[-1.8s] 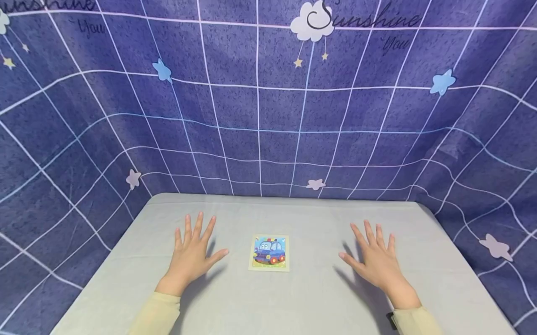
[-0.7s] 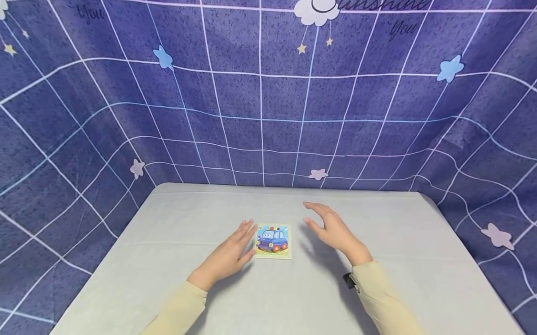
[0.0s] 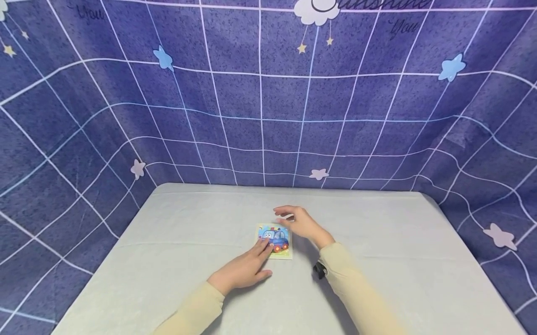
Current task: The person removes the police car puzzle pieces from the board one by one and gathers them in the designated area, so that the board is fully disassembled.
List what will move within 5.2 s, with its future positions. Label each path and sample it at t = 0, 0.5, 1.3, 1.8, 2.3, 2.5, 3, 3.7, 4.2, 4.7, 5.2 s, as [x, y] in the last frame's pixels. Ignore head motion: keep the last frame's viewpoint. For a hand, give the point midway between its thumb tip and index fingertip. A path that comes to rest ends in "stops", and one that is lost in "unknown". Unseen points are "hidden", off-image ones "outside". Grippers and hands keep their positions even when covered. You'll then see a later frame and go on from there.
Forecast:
light blue sky corner puzzle piece: [263, 230] [263, 230] [263, 230] [262, 230] [263, 230] [264, 228] [262, 228] [295, 220] [305, 224] [305, 225] hidden
right hand: [271, 215] [259, 226] [257, 231] [257, 231] [258, 232] [257, 231] [258, 229] [292, 219] [300, 223] [301, 224] [275, 222]

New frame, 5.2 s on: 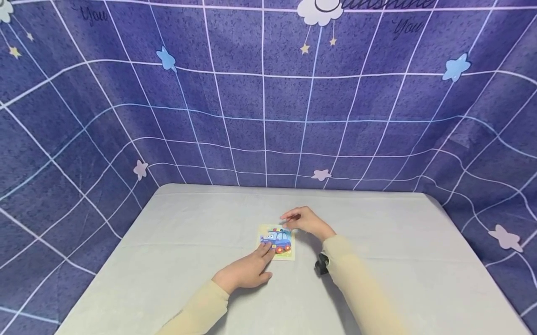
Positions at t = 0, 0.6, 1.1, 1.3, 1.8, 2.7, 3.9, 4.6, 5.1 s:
police siren puzzle piece: [276, 230] [274, 231] [275, 229] [275, 228] [277, 227] [320, 223] [326, 227] stops
right hand: [277, 223] [265, 233] [265, 233] [267, 230] [270, 226] [314, 219] [318, 221] [279, 231] [279, 236]

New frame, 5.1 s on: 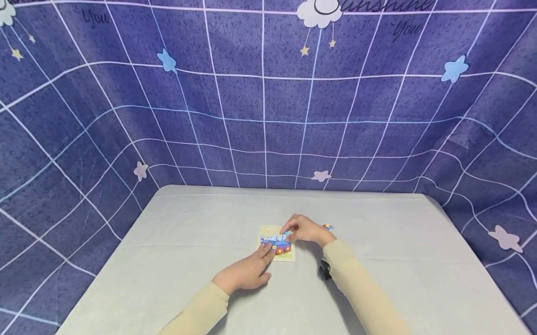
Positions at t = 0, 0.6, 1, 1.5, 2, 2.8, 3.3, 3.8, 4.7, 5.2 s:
blue corner puzzle piece with dark tab: [288, 233] [287, 229] [287, 229] [302, 220] [332, 219] [344, 225] stops
right hand: [279, 237] [280, 232] [280, 229] [296, 219] [327, 216] [338, 224] [335, 221] [290, 220] [261, 240] [259, 239]

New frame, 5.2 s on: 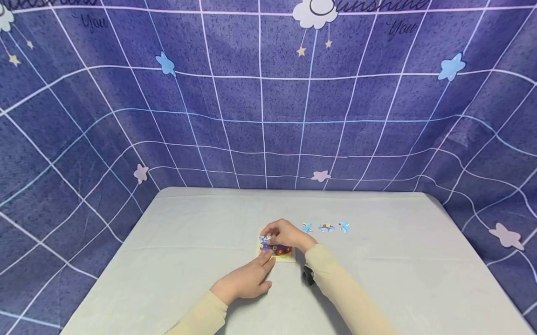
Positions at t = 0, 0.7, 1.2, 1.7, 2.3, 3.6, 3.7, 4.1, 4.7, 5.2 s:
car hood and windshield puzzle piece: [266, 240] [286, 231] [310, 240] stops
car window and badge puzzle piece: [276, 243] [276, 243] [276, 243] [276, 243] [276, 243] [276, 240] [276, 239] [275, 238] [304, 228] [328, 236]
right hand: [259, 240] [281, 230] [305, 238] [306, 240] [296, 234] [272, 240] [273, 240] [271, 238] [302, 227] [325, 235]

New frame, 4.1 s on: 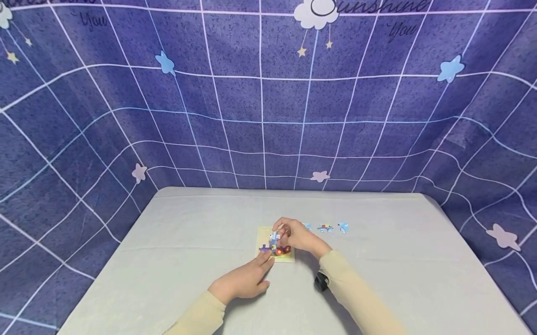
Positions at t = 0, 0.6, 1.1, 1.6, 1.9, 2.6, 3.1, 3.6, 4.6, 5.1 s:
car window and badge puzzle piece: [274, 238] [304, 228] [327, 236] [329, 239] stops
blue car rear puzzle piece: [285, 243] [285, 243] [285, 243] [285, 243] [285, 243] [285, 243] [285, 241] [286, 239] [345, 238] [344, 241]
right hand: [271, 238] [301, 227] [324, 236] [326, 239] [321, 235] [279, 241] [280, 243] [284, 239] [342, 236] [341, 239]

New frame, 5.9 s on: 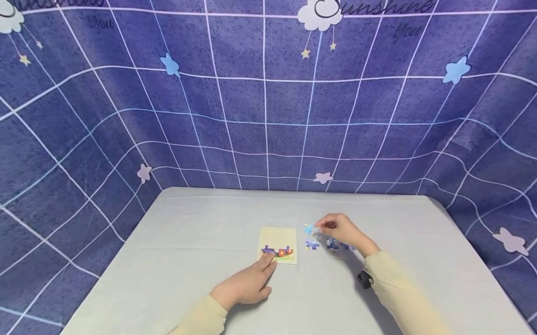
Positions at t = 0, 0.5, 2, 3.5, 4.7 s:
purple and yellow bumper puzzle piece: [266, 252] [266, 252] [274, 241] [312, 262] [310, 262]
left hand: [269, 276] [280, 280] [279, 280] unknown
right hand: [313, 229] [270, 241] [269, 239] [307, 258] [271, 247]

